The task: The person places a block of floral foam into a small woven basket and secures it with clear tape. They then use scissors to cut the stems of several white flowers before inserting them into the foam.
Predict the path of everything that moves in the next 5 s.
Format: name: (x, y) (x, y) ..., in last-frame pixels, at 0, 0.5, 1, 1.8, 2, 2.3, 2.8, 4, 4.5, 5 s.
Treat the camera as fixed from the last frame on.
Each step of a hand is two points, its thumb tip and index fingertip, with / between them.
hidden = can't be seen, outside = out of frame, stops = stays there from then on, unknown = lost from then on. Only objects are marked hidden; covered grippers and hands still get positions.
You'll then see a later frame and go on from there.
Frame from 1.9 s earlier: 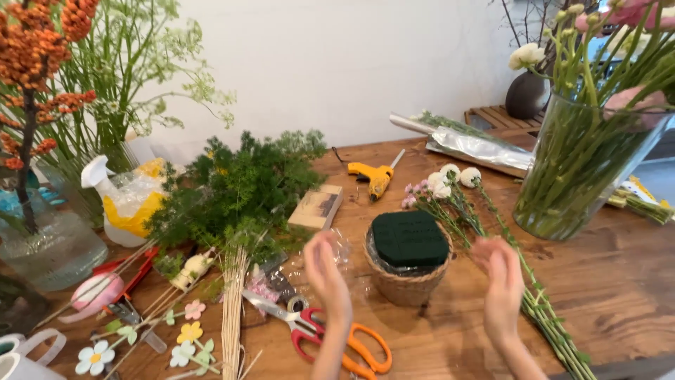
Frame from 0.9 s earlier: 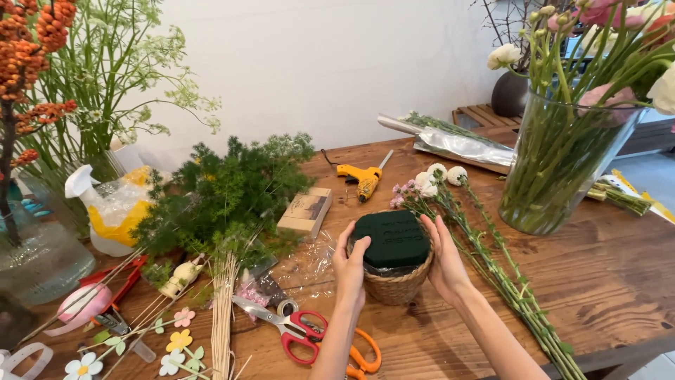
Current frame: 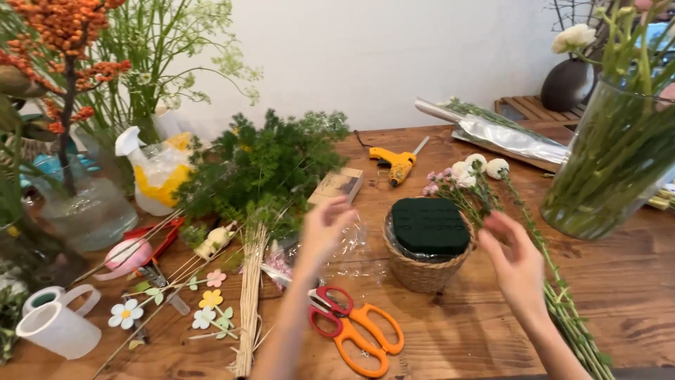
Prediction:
red-handled scissors: (313, 299) (313, 299) (319, 320) (347, 357) (324, 323) (329, 328) (342, 333) (360, 350) (349, 323) (347, 312)
clear cellophane piece: (346, 253) (329, 246) (259, 204) (215, 207) (264, 237) (298, 264) (294, 310) (305, 361) (300, 376) (290, 365)
left hand: (351, 212)/(344, 201) (324, 255)/(326, 258) (246, 205)/(254, 208) (189, 242)/(188, 237) (247, 275)/(251, 267) (271, 295)/(280, 291) (290, 326)/(295, 326) (330, 324)/(329, 327) (335, 353)/(330, 357) (307, 305)/(310, 289)
right hand: (482, 236)/(484, 223) (420, 311)/(415, 297) (322, 351)/(328, 332) (371, 365)/(331, 372) (341, 337)/(310, 349) (333, 339)/(311, 347) (343, 331)/(330, 354) (374, 349)/(360, 372) (364, 305)/(357, 355) (354, 295)/(357, 290)

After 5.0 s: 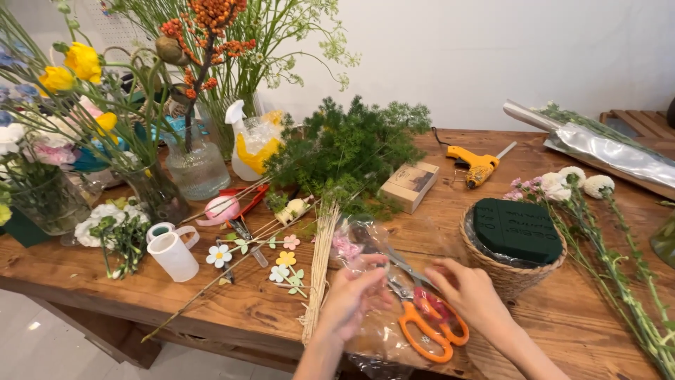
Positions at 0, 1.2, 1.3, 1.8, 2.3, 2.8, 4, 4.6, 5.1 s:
small woven basket: (510, 274) (510, 274) (510, 274) (510, 274) (510, 274) (510, 274) (527, 277) (529, 278) (542, 278)
red-handled scissors: (424, 288) (446, 269) stops
clear cellophane piece: (374, 317) (511, 342) (527, 338) (533, 353) (527, 344) (467, 265) (542, 271) (537, 263) (545, 272)
left hand: (387, 272)/(390, 259) (481, 326)/(502, 329) (494, 341)/(511, 342) (513, 357)/(501, 351) (544, 341)/(556, 321) (451, 270)/(477, 268) (513, 267)/(519, 273) (532, 267)/(518, 272) (542, 273)/(544, 275)
right hand: (431, 275)/(432, 273) (523, 336)/(529, 351) (543, 348)/(555, 365) (564, 360)/(545, 359) (528, 333)/(542, 330) (549, 294)/(541, 271) (536, 303)/(533, 288) (539, 293)/(536, 275) (543, 292)/(565, 272)

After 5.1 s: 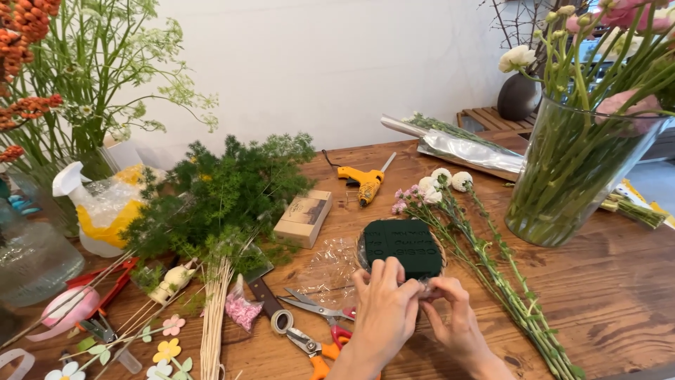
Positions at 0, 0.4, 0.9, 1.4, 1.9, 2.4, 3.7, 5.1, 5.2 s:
small woven basket: (420, 292) (416, 295) (418, 291) (406, 296) (405, 287) (398, 286) (399, 294) (390, 286) (389, 284)
dark green floral foam block: (402, 247) (399, 247) (402, 248) (399, 248) (396, 240) (395, 236) (402, 239) (395, 236) (394, 235)
clear cellophane piece: (420, 287) (418, 290) (419, 291) (380, 278) (381, 265) (379, 261) (394, 267) (393, 259) (393, 259)
left hand: (415, 293)/(417, 293) (418, 314)/(414, 295) (428, 299)/(415, 295) (410, 327)/(413, 309) (396, 295)/(401, 283) (382, 284)/(393, 277) (365, 302)/(376, 295) (380, 281)/(376, 273) (380, 279)/(377, 273)
right hand: (425, 304)/(435, 282) (421, 305)/(432, 282) (432, 299)/(427, 288) (413, 296)/(416, 287) (412, 287)/(411, 279) (401, 285)/(408, 276) (421, 291)/(421, 277) (400, 285)/(400, 276) (403, 285)/(399, 275)

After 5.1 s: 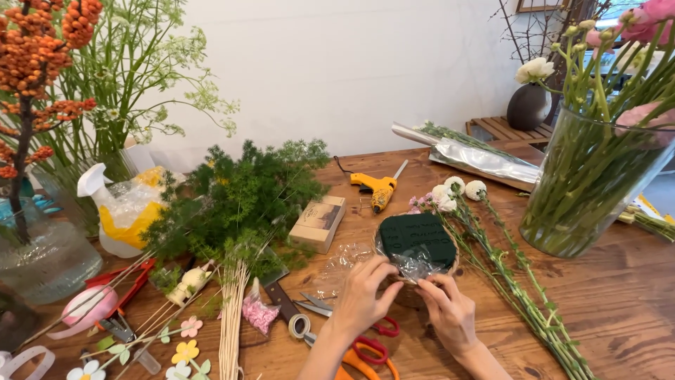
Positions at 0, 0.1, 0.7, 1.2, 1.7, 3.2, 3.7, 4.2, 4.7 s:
clear cellophane piece: (413, 264) (414, 264) (418, 262) (417, 266) (415, 265) (416, 266) (411, 273) (418, 272) (424, 274)
left hand: (402, 285)/(398, 278) (402, 283)/(398, 278) (402, 273)/(401, 266) (393, 267)/(397, 269) (389, 273)/(392, 271) (395, 270)/(401, 271) (397, 284)/(396, 274) (411, 275)/(414, 262) (416, 281)/(414, 282)
right hand: (420, 290)/(420, 281) (422, 290)/(420, 280) (432, 283)/(423, 277) (429, 286)/(426, 274) (428, 286)/(422, 278) (409, 278)/(415, 276) (418, 292)/(431, 275) (430, 282)/(427, 275) (434, 278)/(432, 279)

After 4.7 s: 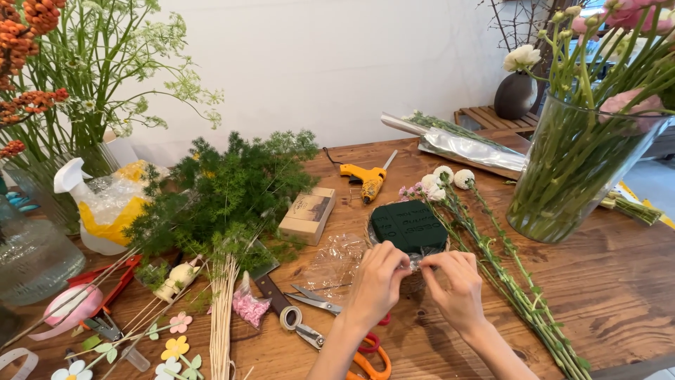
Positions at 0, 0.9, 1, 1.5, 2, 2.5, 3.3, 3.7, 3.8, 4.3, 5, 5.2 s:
small woven basket: (411, 279) (428, 288) (427, 288) (414, 269) (412, 264) (408, 254) (414, 301) (431, 326) (431, 323) (426, 293) (406, 309) (414, 316)
dark green floral foam block: (408, 226) (414, 228) (413, 228) (411, 223) (412, 222) (411, 219) (408, 234) (411, 243) (411, 241) (409, 234) (408, 239) (414, 240)
clear cellophane piece: (413, 261) (423, 262) (422, 261) (409, 252) (406, 249) (406, 246) (409, 274) (422, 289) (422, 287) (419, 270) (402, 281) (402, 281)
left hand: (406, 268)/(404, 269) (421, 263)/(416, 272) (421, 267)/(416, 266) (411, 273)/(411, 266) (397, 266)/(397, 259) (397, 270)/(397, 256) (389, 273)/(394, 272) (393, 282)/(404, 281) (396, 282)/(405, 280) (390, 272)/(402, 272) (324, 310)/(344, 285) (362, 351)/(378, 326)
right hand: (423, 264)/(422, 266) (433, 274)/(432, 268) (431, 280)/(429, 267) (416, 271)/(419, 259) (411, 264)/(414, 263) (410, 264)/(413, 262) (408, 279)/(412, 275) (416, 291)/(425, 276) (415, 290)/(423, 276) (416, 278)/(419, 276) (392, 280)/(395, 277) (401, 284)/(401, 281)

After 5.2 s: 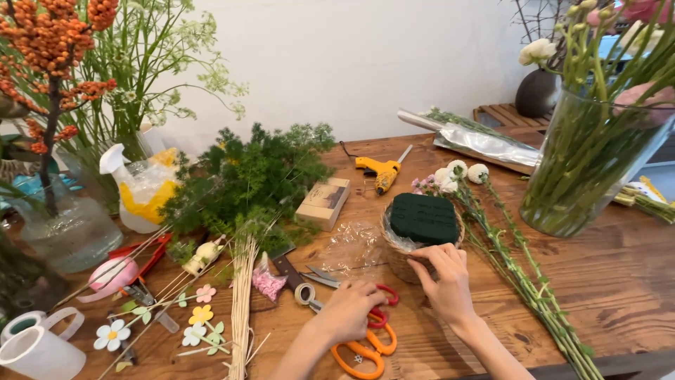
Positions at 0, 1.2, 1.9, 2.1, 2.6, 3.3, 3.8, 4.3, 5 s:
small woven basket: (416, 260) (455, 261) (455, 261) (455, 261) (455, 261) (434, 272) (399, 224) (396, 202) (407, 220)
dark green floral foam block: (424, 217) (431, 220) (431, 220) (431, 220) (431, 220) (429, 233) (423, 225) stops
red-handled scissors: (355, 289) (339, 245) (401, 271) (413, 259) (341, 243) (337, 197) (341, 183) (359, 184) (354, 188)
left hand: (372, 324)/(388, 303) (356, 246)/(335, 216) (425, 259)/(415, 237) (456, 261)/(410, 229) (347, 219)/(332, 198) (336, 177)/(323, 172) (342, 160)/(355, 170) (366, 163)/(377, 177) (360, 173)/(373, 185)
right hand: (411, 262)/(411, 259) (404, 313)/(407, 276) (393, 311)/(404, 268) (399, 305)/(396, 311) (504, 205)/(488, 195) (470, 256)/(491, 239) (453, 203)/(441, 206) (449, 208)/(441, 207) (452, 209)/(440, 208)

